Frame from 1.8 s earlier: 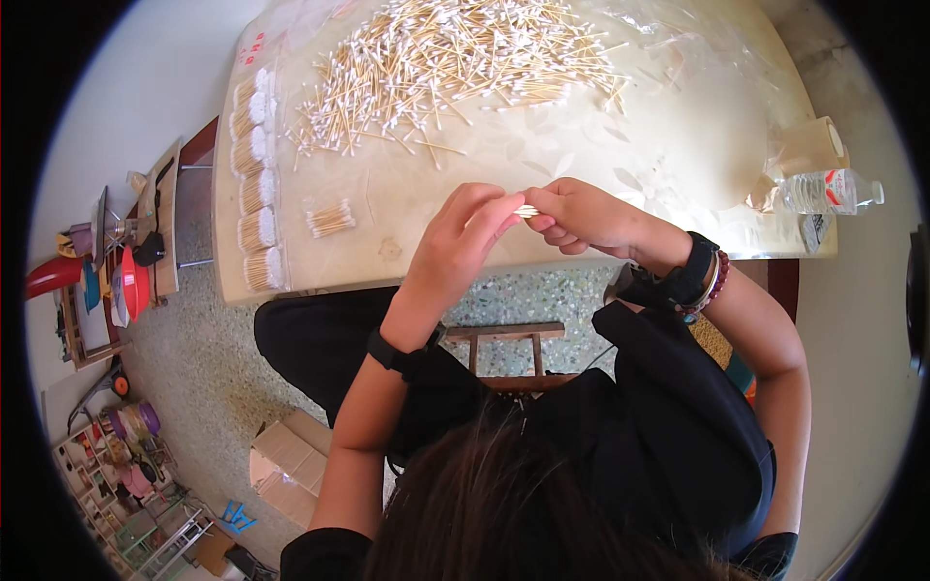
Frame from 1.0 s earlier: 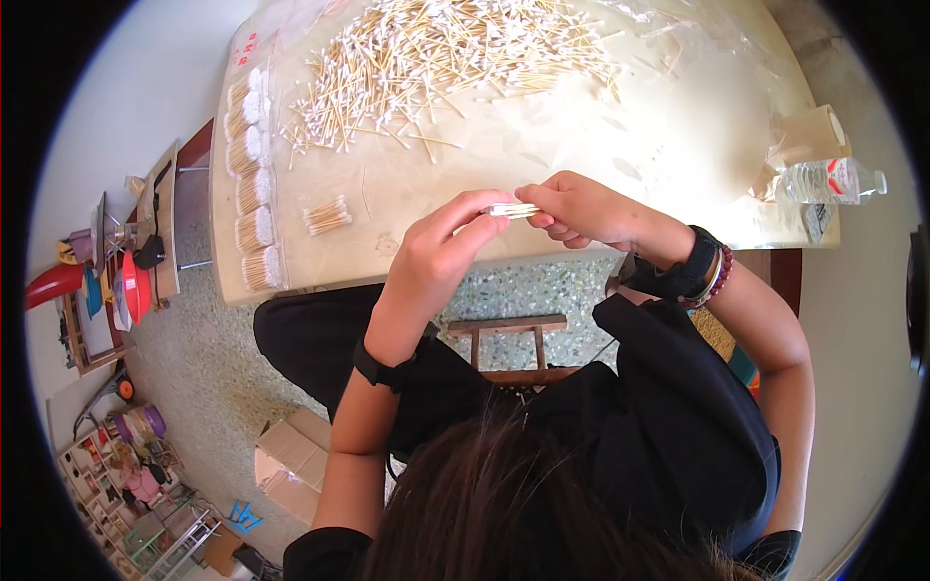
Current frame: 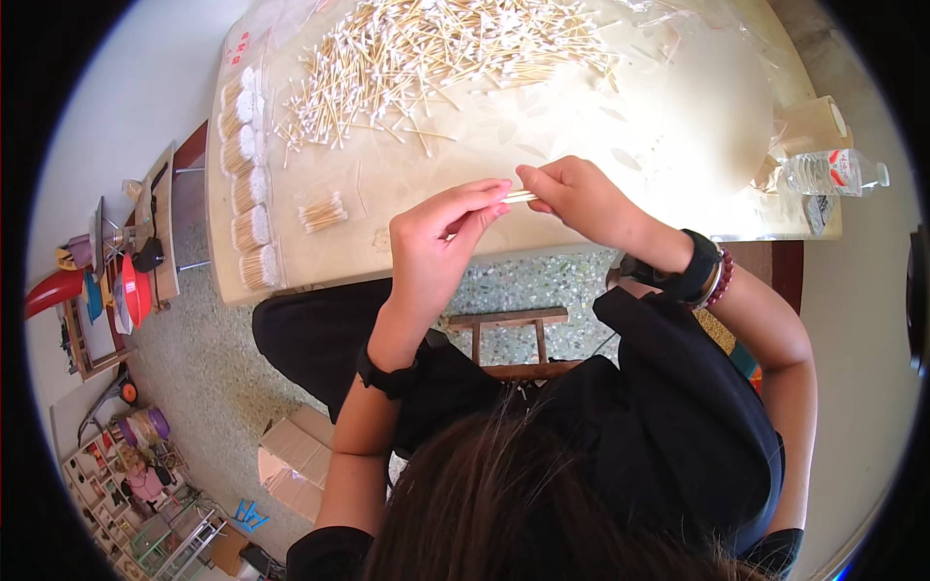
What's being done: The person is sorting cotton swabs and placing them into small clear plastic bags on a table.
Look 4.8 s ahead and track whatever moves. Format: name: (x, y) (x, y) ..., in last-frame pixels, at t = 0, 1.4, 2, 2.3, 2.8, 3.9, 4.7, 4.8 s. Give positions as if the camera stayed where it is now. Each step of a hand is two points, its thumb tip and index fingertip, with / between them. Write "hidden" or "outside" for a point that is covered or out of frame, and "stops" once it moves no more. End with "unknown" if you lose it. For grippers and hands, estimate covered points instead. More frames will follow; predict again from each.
small bundle of cotton swabs: (519, 196) (491, 211) (539, 190) (544, 183) (530, 182) (523, 194) stops
small clear plastic bag partly filled with swabs: (324, 212) (322, 213) (476, 205) (509, 203) (502, 212) (507, 216) stops
left hand: (495, 206)/(502, 187) (353, 197)/(335, 180) (521, 210)/(508, 168) (497, 195)/(496, 172) (476, 226)/(485, 209) (507, 205)/(503, 194) stops
right hand: (517, 179)/(546, 218) (490, 196)/(524, 222) (542, 175)/(556, 202) (552, 170)/(566, 189) (536, 167)/(552, 180) (555, 206)/(533, 186) (537, 202)/(528, 190) (536, 201)/(527, 190)

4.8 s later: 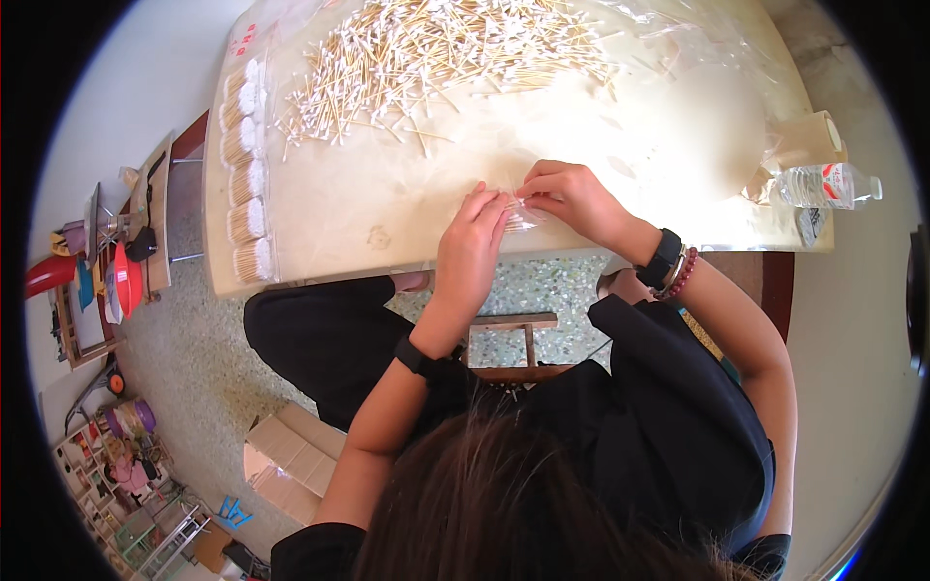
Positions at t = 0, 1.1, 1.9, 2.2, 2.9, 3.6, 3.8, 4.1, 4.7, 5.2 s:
small clear plastic bag partly filled with swabs: (509, 216) (503, 211) (353, 231) (322, 232) (329, 222) stops
handful of cotton swabs: hidden hidden (586, 61) (587, 59) (524, 117) (530, 141) (543, 145) (560, 151) (590, 162) (593, 95)
left hand: (506, 213)/(504, 197) (494, 202)/(472, 159) (393, 210)/(378, 175) (355, 203)/(334, 171) (511, 53)/(514, 37) (559, 113)/(565, 98) (585, 151)/(582, 141) (600, 137)/(594, 110) (512, 81)/(511, 72) (580, 117)/(584, 85)
right hand: (531, 205)/(523, 194) (557, 182)/(549, 178) (593, 91)/(587, 66) (594, 70)/(597, 61) (522, 126)/(519, 154) (506, 185)/(505, 197) (517, 183)/(504, 171) (532, 164)/(532, 175) (577, 118)/(553, 159) (561, 83)/(540, 89)

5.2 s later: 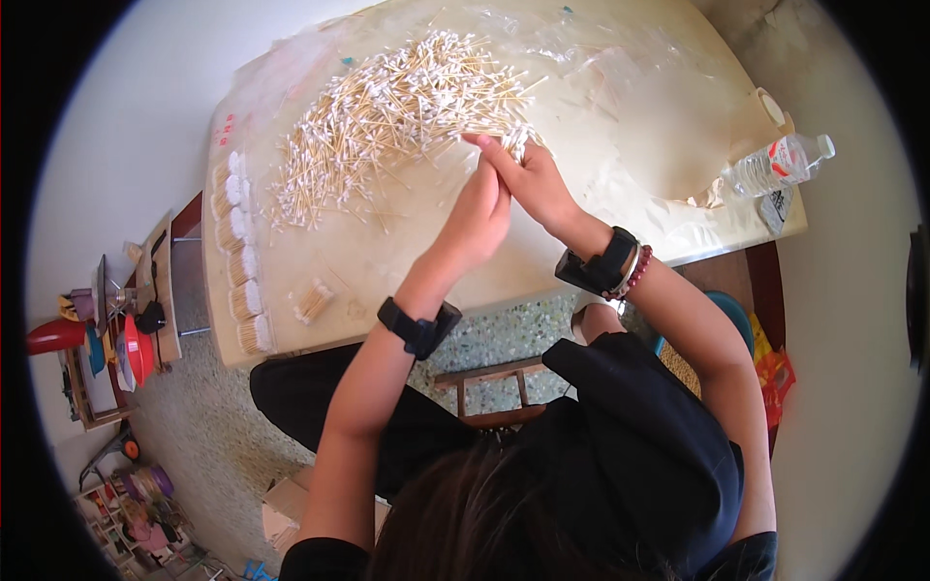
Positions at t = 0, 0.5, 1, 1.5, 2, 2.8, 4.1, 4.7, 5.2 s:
handful of cotton swabs: (513, 150) (474, 174) (442, 195) (485, 43) (556, 37) (499, 233) (477, 227) (475, 243) (473, 231)
left hand: (503, 173)/(504, 141) (479, 195)/(474, 163) (539, 233)/(551, 207) (663, 317)/(704, 309) (655, 313)/(693, 312) (480, 217)/(496, 195) (460, 228)/(461, 222) (467, 262)/(456, 229) (467, 253)/(458, 212)
right hand: (479, 147)/(467, 155) (433, 222)/(432, 229) (429, 225)/(433, 226) (447, 46)/(457, 73) (511, 28)/(521, 61) (473, 240)/(494, 252) (496, 240)/(470, 206) (495, 248)/(473, 211) (483, 262)/(473, 213)

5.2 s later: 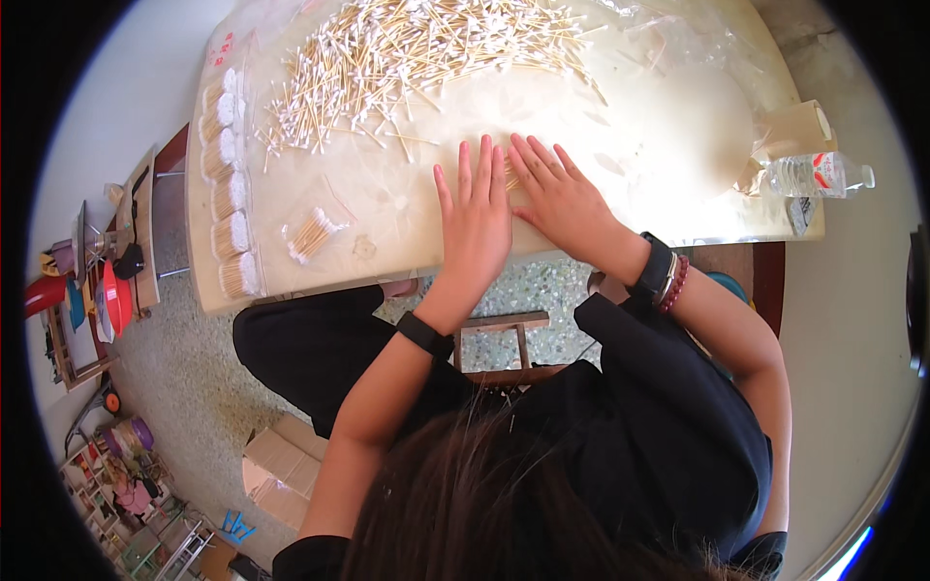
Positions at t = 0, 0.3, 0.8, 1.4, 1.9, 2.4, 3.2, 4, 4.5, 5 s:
handful of cotton swabs: (510, 173) (505, 158) (507, 145) (504, 131) (508, 154) (509, 154) (508, 134) (506, 137) (497, 116) (500, 124)
left hand: (500, 196)/(496, 149) (496, 171)/(490, 128) (499, 167)/(484, 118) (494, 140)/(489, 94) (497, 177)/(493, 139) (508, 190)/(493, 138) (499, 136)/(473, 91) (503, 160)/(482, 108) (492, 123)/(467, 76) (498, 136)/(473, 90)
right hand: (515, 208)/(512, 153) (510, 189)/(507, 132) (512, 187)/(511, 123) (508, 169)/(511, 109) (532, 169)/(515, 136) (523, 187)/(518, 141) (505, 159)/(501, 88) (511, 175)/(500, 106) unknown

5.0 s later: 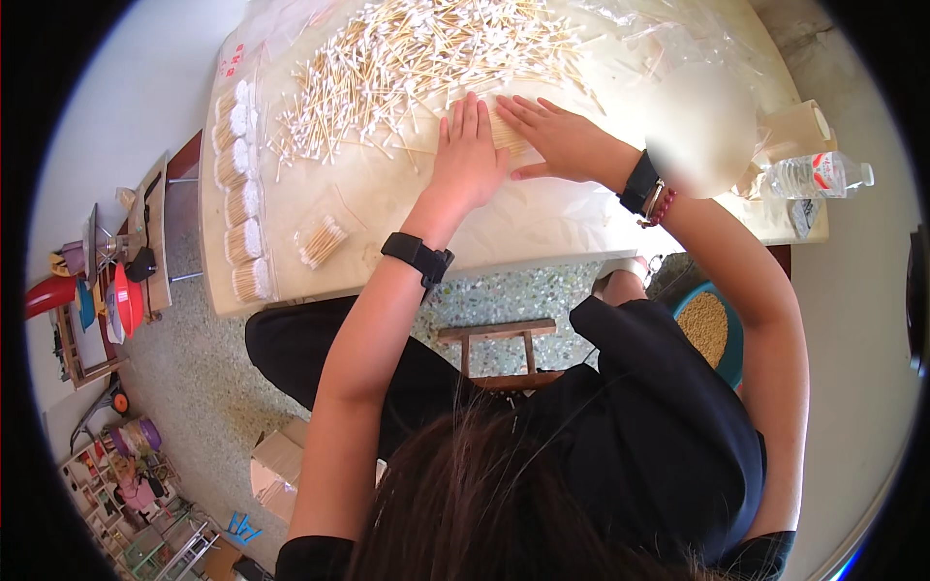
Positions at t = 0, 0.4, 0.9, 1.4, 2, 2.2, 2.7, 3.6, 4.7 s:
handful of cotton swabs: (504, 135) (508, 154) (506, 162) stops
left hand: (503, 147)/(478, 102) (501, 176)/(486, 128) (455, 146)/(445, 119) (442, 141)/(443, 118) (507, 201)/(492, 153) (510, 211)/(494, 164) (517, 229)/(494, 183) (511, 186)/(475, 139) (454, 143)/(440, 121)
right hand: (513, 177)/(501, 106) (521, 205)/(511, 129) (521, 192)/(533, 130) (546, 122)/(539, 104) (535, 201)/(527, 153) (528, 221)/(524, 171) (526, 236)/(521, 175) (401, 404)/(375, 392) (548, 133)/(544, 105)

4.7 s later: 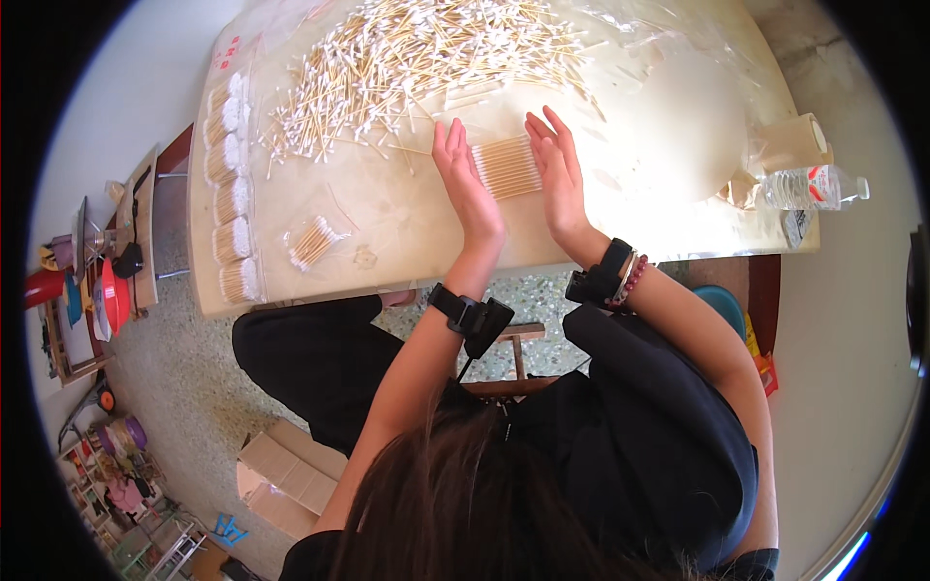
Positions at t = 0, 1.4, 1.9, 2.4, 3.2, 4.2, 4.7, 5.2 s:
handful of cotton swabs: (507, 167) (505, 171) (502, 175) (505, 171) (507, 176) (510, 193) (509, 200) (512, 201)
left hand: (451, 144)/(437, 121) (450, 143)/(436, 122) (432, 148)/(425, 121) unknown
right hand: (548, 138)/(544, 108) (546, 130)/(549, 102) (539, 154)/(548, 118) (534, 234)/(525, 184) (535, 207)/(527, 159) (537, 214)/(524, 171) (536, 216)/(517, 183) (534, 214)/(515, 191)

